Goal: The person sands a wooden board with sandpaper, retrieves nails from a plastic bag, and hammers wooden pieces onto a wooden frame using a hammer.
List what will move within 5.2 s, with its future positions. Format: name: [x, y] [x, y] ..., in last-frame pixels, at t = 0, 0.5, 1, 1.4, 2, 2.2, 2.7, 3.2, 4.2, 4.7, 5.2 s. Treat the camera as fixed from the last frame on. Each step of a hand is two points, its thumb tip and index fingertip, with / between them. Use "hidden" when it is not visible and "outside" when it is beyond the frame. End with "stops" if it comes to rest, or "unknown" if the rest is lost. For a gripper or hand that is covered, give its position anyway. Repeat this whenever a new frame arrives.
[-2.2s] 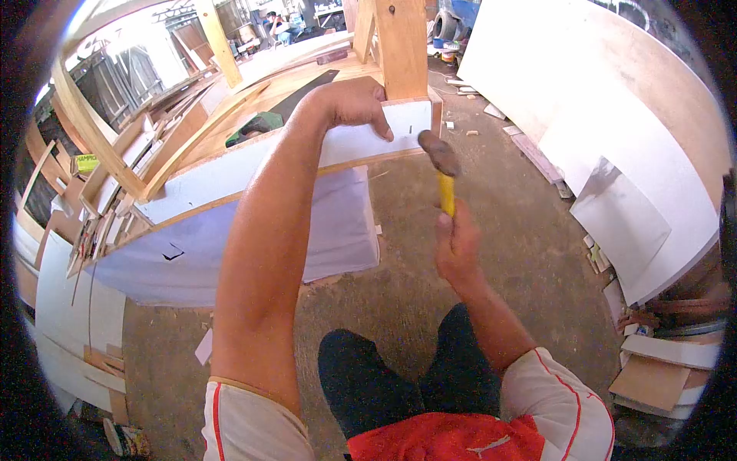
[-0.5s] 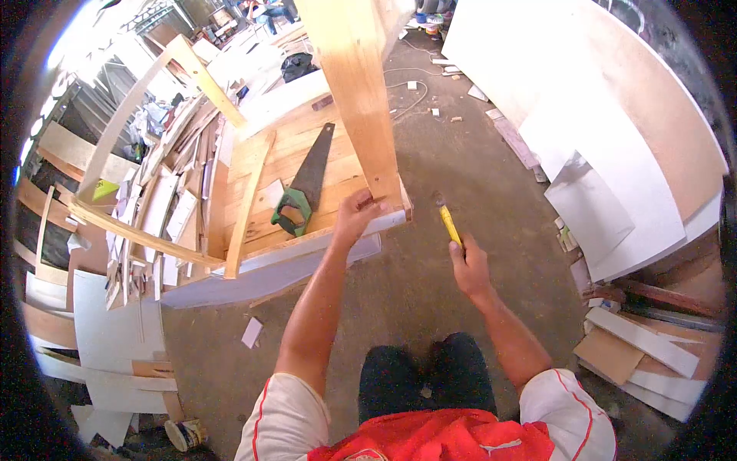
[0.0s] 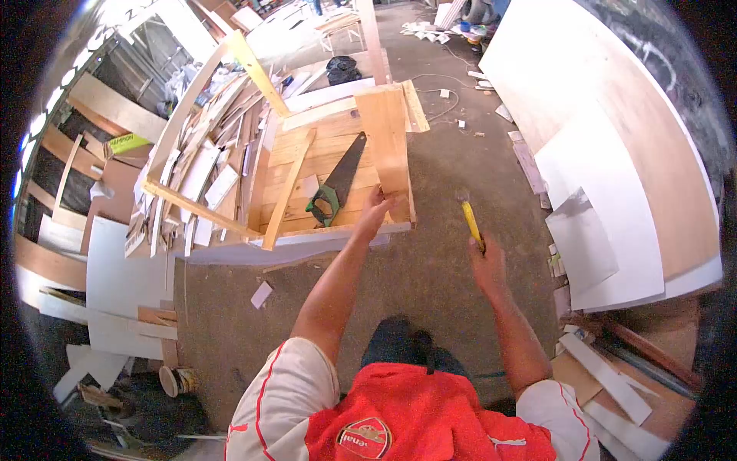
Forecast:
yellow-handled hammer: [470, 219] [441, 165] [425, 154] [437, 137] [414, 138] [405, 145] [398, 155] [396, 156] [394, 159] stops
left hand: [396, 196]/[393, 183] [357, 185]/[374, 180] [391, 188]/[391, 187] [434, 195]/[428, 200] [402, 130]/[388, 142] [404, 130]/[392, 141] [412, 164]/[383, 188] [404, 170]/[381, 191] [416, 154]/[409, 170] [415, 153]/[411, 160] [422, 160]/[417, 168]
right hand: [470, 240]/[479, 237] [442, 168]/[451, 167] [438, 147]/[441, 147] [456, 123]/[457, 122] [426, 120]/[424, 117] [416, 129]/[412, 126] [405, 139]/[400, 136] [403, 140]/[398, 137] [386, 150]/[383, 153] [394, 142]/[389, 145] [397, 136]/[387, 136]

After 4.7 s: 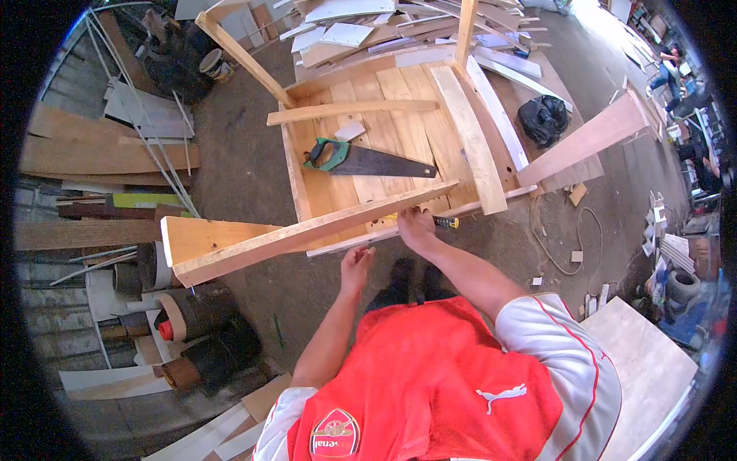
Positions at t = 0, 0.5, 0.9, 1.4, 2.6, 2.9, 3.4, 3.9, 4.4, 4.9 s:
long curved wooden plank: [317, 230] [317, 230] [317, 230] [297, 229] [374, 209] [399, 205] [438, 177] [485, 169] [474, 153] [505, 139]
left hand: [373, 251]/[369, 246] [336, 265]/[332, 259] [196, 304]/[195, 293] [160, 279]/[165, 242] [173, 274]/[171, 251] [177, 271]/[172, 249] [193, 368]/[160, 341] [611, 172]/[604, 143] [617, 168]/[608, 146] [627, 157]/[618, 133]
right hand: [405, 219]/[405, 213] [402, 224]/[407, 210] [410, 215]/[409, 214] [423, 181]/[410, 194] [530, 171]/[515, 164] [568, 165]/[548, 156] [571, 163]/[557, 161] [549, 194]/[562, 166] [601, 144]/[610, 143] [604, 144]/[613, 137]

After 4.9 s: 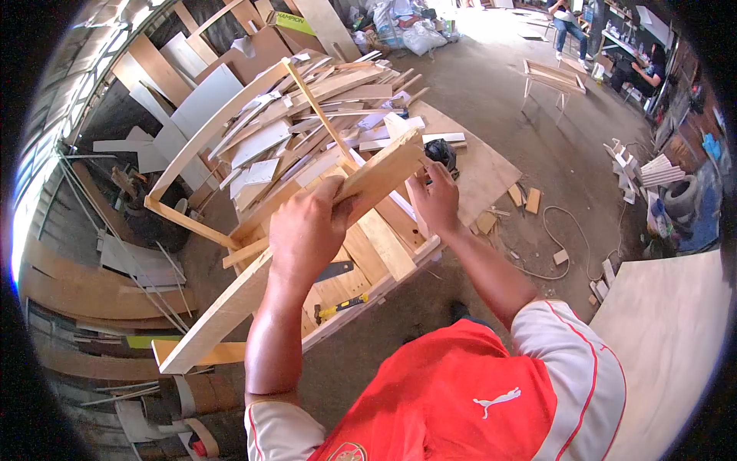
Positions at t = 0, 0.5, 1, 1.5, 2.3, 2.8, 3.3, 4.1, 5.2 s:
long curved wooden plank: [282, 245] [295, 232] [300, 228] [302, 224] [328, 215] [329, 215] [330, 213] [336, 207] [339, 219]
left hand: [354, 199]/[339, 186] [354, 202]/[344, 184] [355, 204]/[345, 186] [355, 206]/[347, 187] [421, 162]/[426, 115] [420, 158]/[421, 117] [415, 157]/[420, 118] [419, 148]/[396, 118] [417, 158]/[396, 116]
right hand: [415, 175]/[420, 162] [414, 169]/[418, 148] [411, 170]/[417, 142] [411, 170]/[422, 144] [420, 166]/[424, 141] [420, 161]/[422, 139] [438, 152]/[408, 129] [424, 138]/[393, 128] [430, 143]/[404, 125]

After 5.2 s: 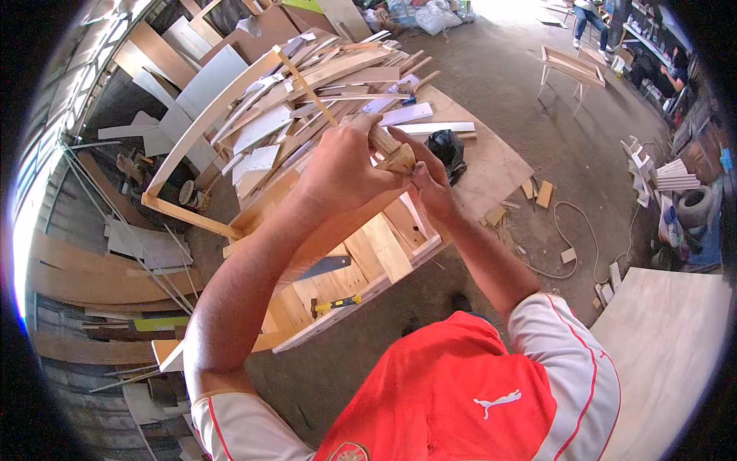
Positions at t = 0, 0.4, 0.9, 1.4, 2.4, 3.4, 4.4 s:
yellow-handled hammer: [334, 304] [334, 304] [334, 304] [334, 304] [325, 302] [463, 230] [468, 231]
long curved wooden plank: [311, 251] [314, 250] [312, 251] [283, 256] [255, 287] [312, 253] [313, 252]
left hand: [403, 180]/[381, 125] [400, 181]/[385, 132] [402, 183]/[379, 116] [336, 237]/[325, 176] [320, 257]/[293, 197] [396, 177]/[380, 125] [396, 175]/[390, 148]
right hand: [420, 160]/[393, 134] [410, 162]/[404, 140] [410, 172]/[410, 151] [426, 200]/[439, 183] [346, 306]/[349, 299] [462, 253]/[463, 236] [447, 239]/[457, 219]

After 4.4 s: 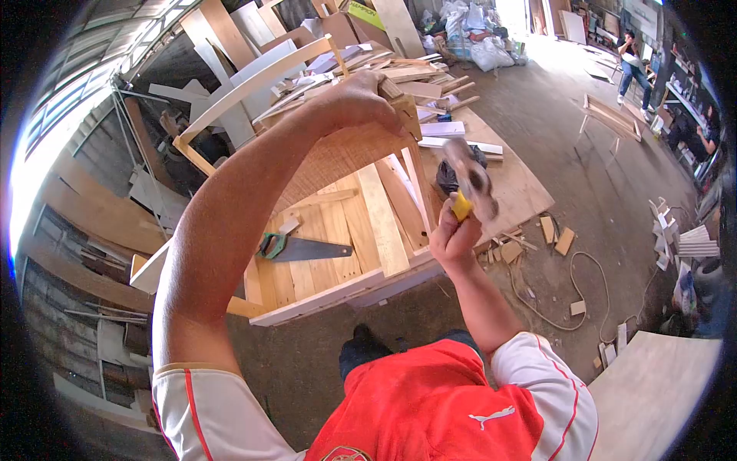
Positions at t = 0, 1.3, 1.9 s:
yellow-handled hammer: [463, 202] [457, 190] [424, 215]
right hand: [440, 209]/[453, 189] [447, 209]/[451, 197] [427, 234]/[431, 223]

